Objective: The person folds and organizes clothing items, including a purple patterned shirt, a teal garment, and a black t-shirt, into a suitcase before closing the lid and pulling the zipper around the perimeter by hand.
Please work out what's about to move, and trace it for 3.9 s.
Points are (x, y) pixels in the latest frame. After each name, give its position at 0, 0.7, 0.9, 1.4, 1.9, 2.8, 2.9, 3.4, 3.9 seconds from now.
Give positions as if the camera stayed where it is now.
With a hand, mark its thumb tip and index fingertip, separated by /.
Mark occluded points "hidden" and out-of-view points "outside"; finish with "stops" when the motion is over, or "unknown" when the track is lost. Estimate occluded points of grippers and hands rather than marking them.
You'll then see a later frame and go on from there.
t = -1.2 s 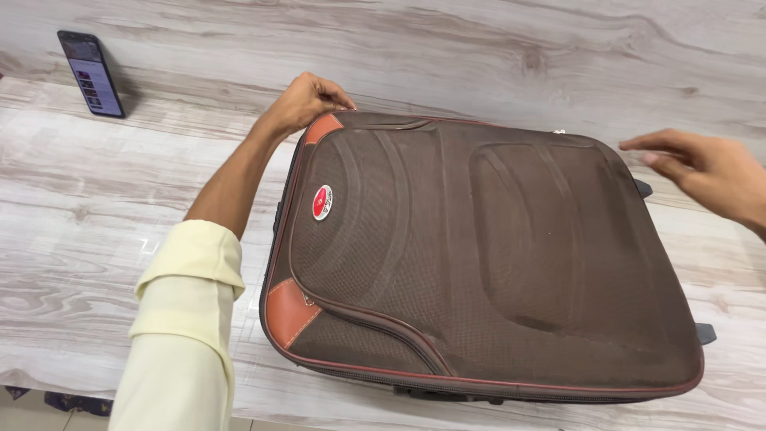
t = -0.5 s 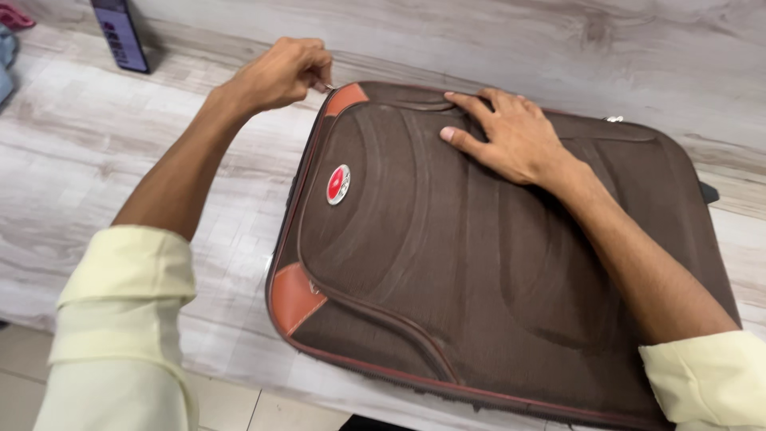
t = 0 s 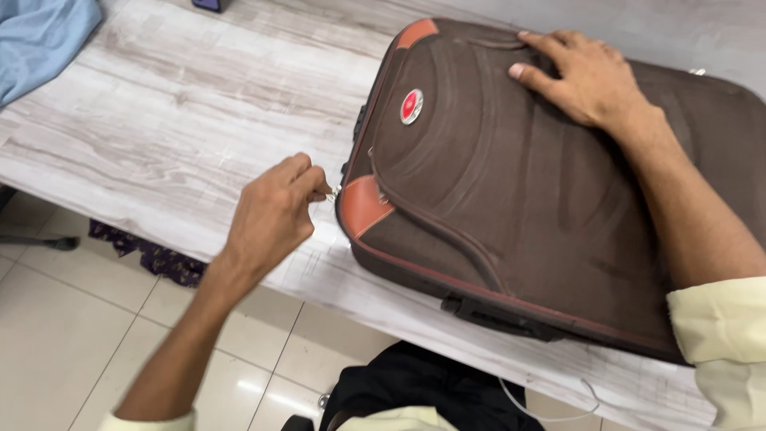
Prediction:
silver zipper pull: (334, 192) (463, 299) (550, 330) (658, 377) (657, 371) outside outside outside (744, 87)
left hand: (315, 193)/(317, 192) (444, 318)/(448, 307) (513, 371)/(533, 339) (632, 400)/(644, 376) (698, 378)/(713, 304) (657, 344)/(701, 310) (662, 344)/(704, 310) (664, 348)/(678, 318) (675, 387)/(693, 322)
right hand: (521, 71)/(529, 34) (573, 308)/(541, 267) (644, 315)/(602, 292) (680, 393)/(642, 389) (666, 383)/(649, 383) outside outside outside outside

